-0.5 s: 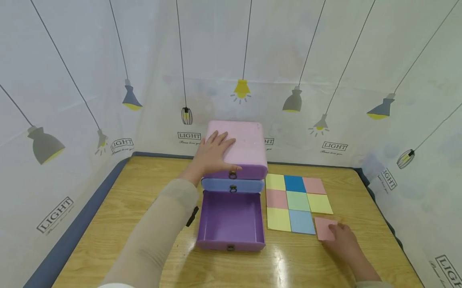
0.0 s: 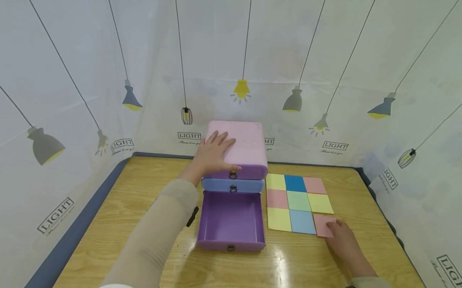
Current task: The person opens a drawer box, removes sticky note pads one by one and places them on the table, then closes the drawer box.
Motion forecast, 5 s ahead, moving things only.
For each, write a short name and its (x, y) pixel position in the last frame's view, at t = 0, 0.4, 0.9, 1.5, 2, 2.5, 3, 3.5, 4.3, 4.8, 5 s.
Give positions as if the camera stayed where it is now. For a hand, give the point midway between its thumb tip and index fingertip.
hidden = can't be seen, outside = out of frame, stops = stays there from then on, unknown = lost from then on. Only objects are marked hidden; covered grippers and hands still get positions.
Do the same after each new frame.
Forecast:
purple plastic drawer: (231, 222) (231, 222) (231, 222) (231, 222) (231, 222) (231, 222) (231, 221) (231, 220) (231, 210) (231, 207) (231, 204)
right hand: (323, 225) (324, 224) (323, 224) (318, 222) (295, 216) (265, 223) (255, 239) (256, 237) (257, 218) (258, 212) (257, 209)

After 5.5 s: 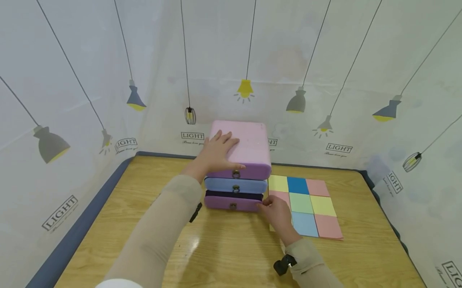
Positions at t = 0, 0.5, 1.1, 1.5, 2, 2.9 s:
right hand: (259, 202) (259, 197) (260, 194) (259, 193) (263, 195) (289, 184)

